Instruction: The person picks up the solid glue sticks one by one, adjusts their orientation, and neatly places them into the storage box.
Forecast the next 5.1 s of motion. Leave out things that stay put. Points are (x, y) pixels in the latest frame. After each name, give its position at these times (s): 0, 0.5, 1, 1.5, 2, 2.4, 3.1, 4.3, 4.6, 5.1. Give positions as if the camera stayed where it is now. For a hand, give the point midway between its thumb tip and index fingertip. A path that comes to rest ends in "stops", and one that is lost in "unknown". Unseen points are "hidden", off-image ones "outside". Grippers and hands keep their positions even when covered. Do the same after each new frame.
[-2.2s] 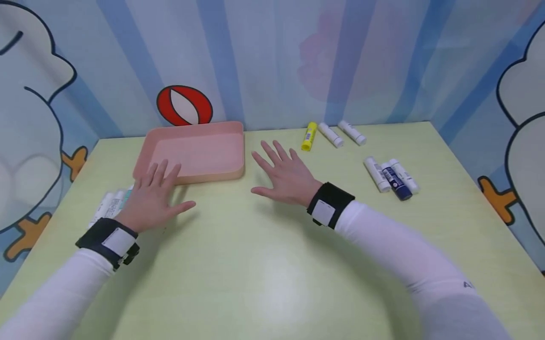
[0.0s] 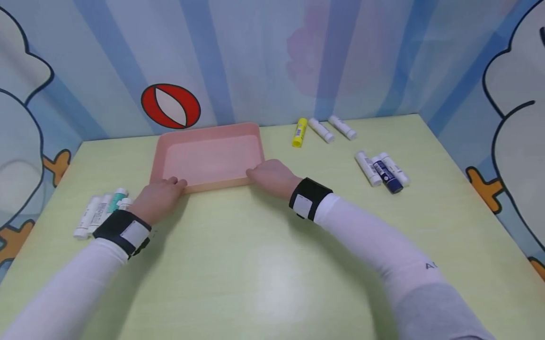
pink storage tray: (209, 158) (227, 164) (245, 173) (257, 181) (269, 190) (273, 193) stops
left hand: (191, 189) (206, 195) (222, 205) (231, 213) (240, 224) (243, 227) (243, 228) (244, 229) (232, 221) (149, 208)
right hand: (257, 179) (275, 185) (295, 193) (309, 203) (322, 214) (325, 219) (314, 183) (322, 180) stops

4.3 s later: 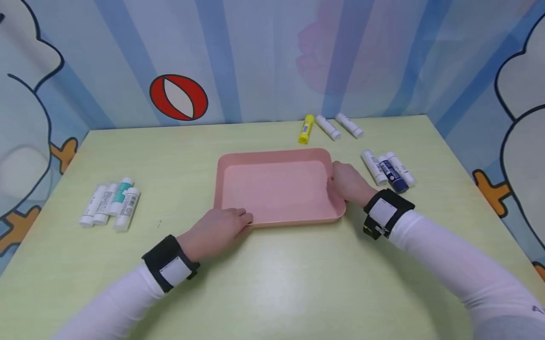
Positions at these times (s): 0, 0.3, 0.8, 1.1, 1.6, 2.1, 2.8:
white glue stick with barcode: (127, 210) (127, 210) (127, 210) (127, 210) (132, 206) (137, 207) (164, 182)
left hand: (249, 223) (237, 215) (156, 200) (138, 206) (142, 212) (145, 214) (172, 188)
right hand: (327, 177) (327, 177) (327, 177) (327, 177) (327, 177) (327, 177) (322, 157)

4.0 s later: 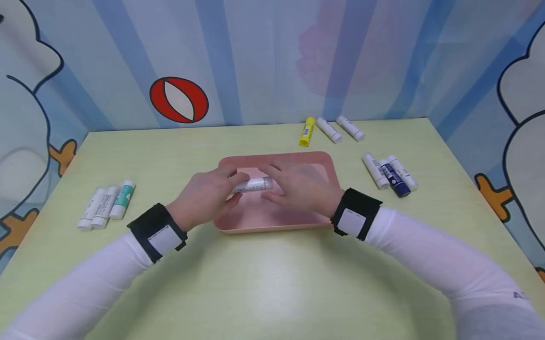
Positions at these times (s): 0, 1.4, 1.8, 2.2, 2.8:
white glue stick with barcode: (251, 186) (253, 174) (253, 174) (254, 175) (237, 177)
left hand: (247, 189) (237, 166) (239, 164) (240, 162) (236, 158)
right hand: (262, 182) (265, 183) (265, 183) (266, 185) (319, 170)

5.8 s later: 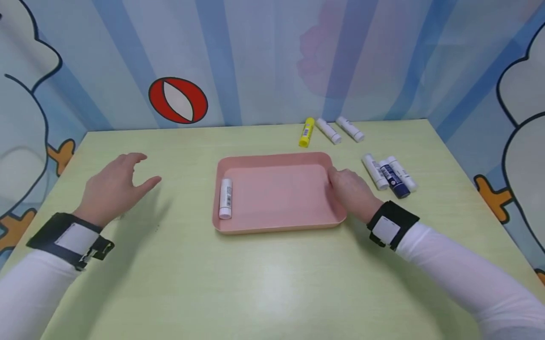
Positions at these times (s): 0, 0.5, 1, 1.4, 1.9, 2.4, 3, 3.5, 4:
teal and white glue stick: (122, 198) (122, 198) (122, 198) (125, 196) (129, 199) (136, 197) (167, 179) (215, 170) (247, 175)
left hand: (162, 170) (137, 192) (140, 201) (140, 200) (139, 202) (147, 197) (177, 181) (221, 176) (250, 177)
right hand: (324, 180) (324, 180) (325, 180) (325, 180) (324, 180) (324, 180) (321, 176) (299, 164) (270, 171)

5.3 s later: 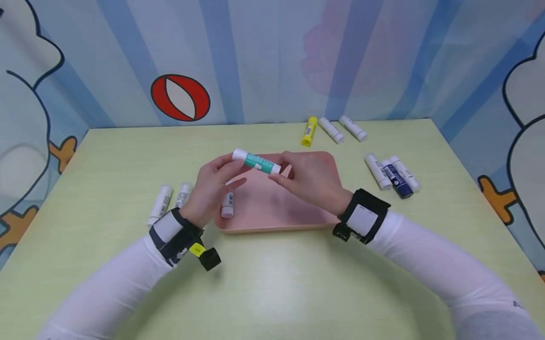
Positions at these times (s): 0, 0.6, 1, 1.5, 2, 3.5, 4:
teal and white glue stick: (256, 162) (256, 166) (245, 170) (247, 182) (242, 191) (239, 199) (239, 199)
left hand: (243, 157) (245, 158) (240, 155) (252, 167) (250, 177) (237, 163) (202, 167)
right hand: (273, 175) (271, 177) (305, 171) (332, 179) stops

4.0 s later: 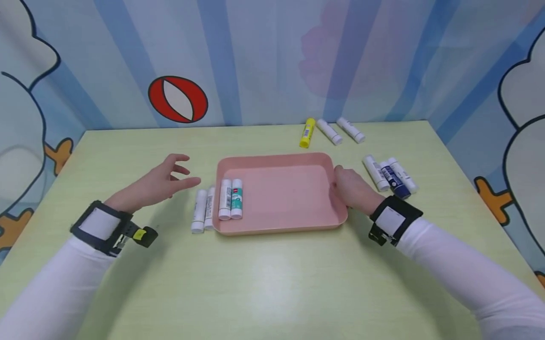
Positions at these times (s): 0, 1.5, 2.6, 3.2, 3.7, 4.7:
white glue stick: (199, 212) (184, 208) (237, 176) (255, 196) (251, 199) (248, 198)
left hand: (200, 168) (197, 193) (245, 164) (262, 182) (258, 187) (242, 164)

